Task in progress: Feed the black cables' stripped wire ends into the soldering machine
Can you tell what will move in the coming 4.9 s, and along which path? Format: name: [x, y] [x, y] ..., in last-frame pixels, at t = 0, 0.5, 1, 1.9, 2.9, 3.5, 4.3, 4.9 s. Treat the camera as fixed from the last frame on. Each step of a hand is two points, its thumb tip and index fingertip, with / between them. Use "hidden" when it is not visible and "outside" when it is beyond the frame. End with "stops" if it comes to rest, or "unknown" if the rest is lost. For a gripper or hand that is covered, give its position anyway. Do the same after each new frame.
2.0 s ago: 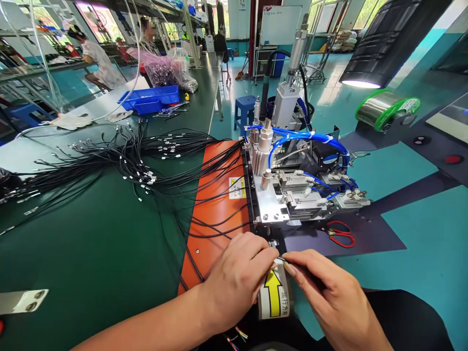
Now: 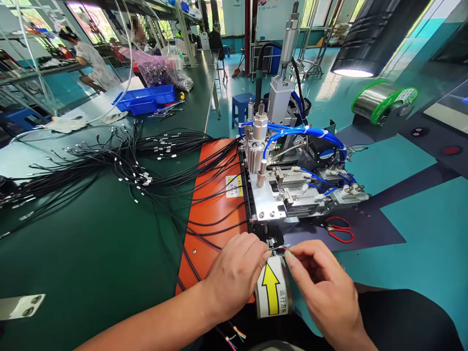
left hand: [267, 255]/[266, 261] [269, 262]/[268, 263] [268, 260]/[268, 265] [266, 264]/[269, 265] [269, 261]/[269, 265] [270, 263]/[266, 267] [261, 257]/[272, 244] [259, 252]/[269, 244]
right hand: [292, 258]/[291, 255] [291, 258]/[285, 257] [300, 248]/[295, 243] [285, 255]/[284, 266] [294, 252]/[288, 262] [289, 251]/[285, 263] [282, 237]/[279, 245] [278, 234]/[276, 241]

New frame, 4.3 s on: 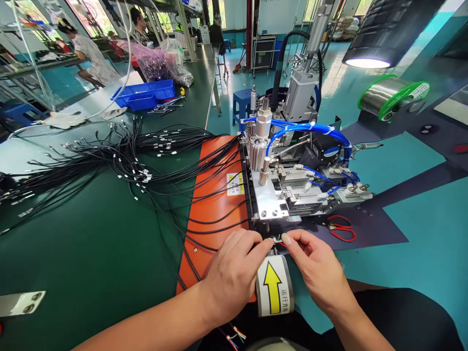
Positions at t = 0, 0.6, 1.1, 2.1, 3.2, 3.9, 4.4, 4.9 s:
black cable with stripped wire ends: [206, 248] [206, 247] [206, 247] [206, 247] [204, 247] [204, 247] [201, 246] [208, 236]
left hand: [263, 257]/[274, 244] [261, 252]/[272, 244] [262, 252]/[272, 244] [262, 251]/[272, 244] [264, 253]/[272, 246] [260, 252]/[266, 247] [251, 255]/[259, 251] [259, 256]/[267, 250]
right hand: [285, 237]/[281, 244] [281, 233]/[278, 240] [281, 233]/[278, 240] [281, 236]/[279, 244] [287, 241]/[281, 234] [280, 234]/[279, 243] [254, 341]/[245, 331] [241, 347]/[237, 350]

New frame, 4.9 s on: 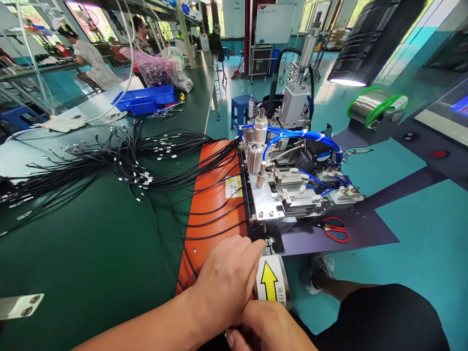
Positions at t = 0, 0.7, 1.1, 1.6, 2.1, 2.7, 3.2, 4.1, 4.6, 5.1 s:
black cable with stripped wire ends: [192, 265] [214, 230] [214, 229] [214, 229] [213, 229] [225, 239] [203, 226] [212, 236] stops
black cable with stripped wire ends: [181, 284] [210, 233] [211, 232] [211, 232] [210, 232] [212, 240] stops
left hand: [257, 255]/[264, 250] [267, 252]/[272, 248] [269, 254]/[270, 256] [267, 249]/[273, 249] [263, 243]/[271, 243] [217, 210]/[229, 209] [244, 250]/[248, 256] [268, 254]/[265, 260] stops
right hand: [239, 344]/[235, 348] [293, 259]/[291, 244] [295, 266]/[291, 250] [296, 267]/[292, 252] [297, 260]/[293, 251] [297, 257]/[292, 248] [297, 260]/[292, 247] [296, 264]/[288, 246] [289, 271]/[281, 248] [279, 261]/[276, 264]

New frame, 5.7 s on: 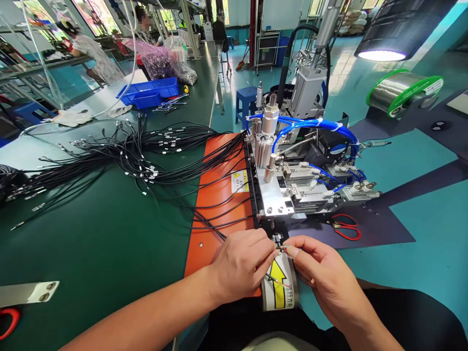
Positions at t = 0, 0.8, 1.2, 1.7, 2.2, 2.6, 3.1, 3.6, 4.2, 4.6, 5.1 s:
left hand: [275, 253]/[273, 257] [276, 250]/[270, 256] [276, 250]/[270, 256] [275, 249]/[270, 255] [275, 250]/[269, 253] [275, 249]/[270, 252] [262, 244]/[276, 240] [260, 244]/[272, 242] stops
right hand: [287, 246]/[283, 253] [288, 249]/[283, 249] [296, 240]/[288, 244] [290, 238]/[287, 250] [289, 237]/[287, 252] [289, 236]/[287, 248] [288, 232]/[284, 240] [285, 230]/[283, 238] [285, 230]/[283, 238] [284, 229]/[282, 240] [286, 238]/[282, 244]

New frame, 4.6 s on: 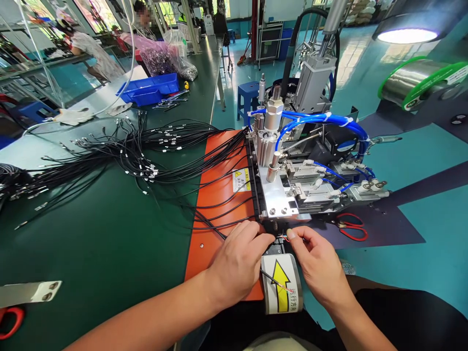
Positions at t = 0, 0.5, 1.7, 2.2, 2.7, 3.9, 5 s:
black cable with stripped wire ends: [218, 227] [217, 228] [216, 229] [217, 228] [216, 228] [220, 213] hidden
black cable with stripped wire ends: [219, 234] [219, 234] [219, 234] [219, 234] [219, 234] [216, 219] [223, 223]
left hand: [263, 245]/[274, 243] [264, 246]/[274, 243] [263, 245]/[274, 244] [266, 248]/[274, 243] [257, 253]/[265, 249] [259, 250]/[266, 252] [272, 247]/[276, 248]
right hand: [288, 230]/[285, 241] [290, 239]/[285, 245] [293, 238]/[285, 232] [289, 233]/[287, 239] [286, 286]/[286, 274] [289, 284]/[281, 285] [301, 262]/[298, 241]

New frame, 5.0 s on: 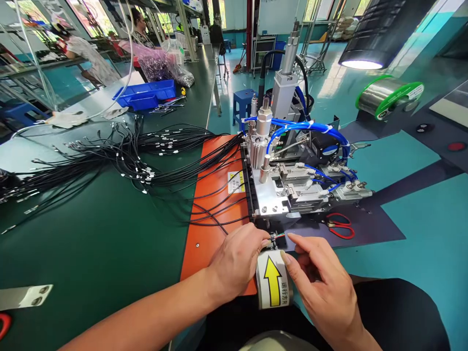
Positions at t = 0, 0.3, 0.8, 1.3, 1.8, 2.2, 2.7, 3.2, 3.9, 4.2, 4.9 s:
left hand: [264, 243]/[269, 245] [266, 243]/[269, 245] [264, 242]/[266, 246] [265, 242]/[266, 246] [266, 243]/[266, 248] [266, 243]/[267, 248] [265, 243]/[267, 247] [267, 244]/[267, 248] [267, 246]/[269, 246] [258, 244]/[267, 246] [253, 242]/[263, 243]
right hand: [291, 257]/[288, 237] [288, 258]/[285, 234] [287, 263]/[284, 236] [287, 264]/[284, 235] [286, 263]/[284, 235] [288, 259]/[284, 235] [284, 248]/[280, 241] [291, 235]/[288, 235] [283, 233]/[281, 246] [282, 228]/[280, 240] [280, 228]/[279, 239]

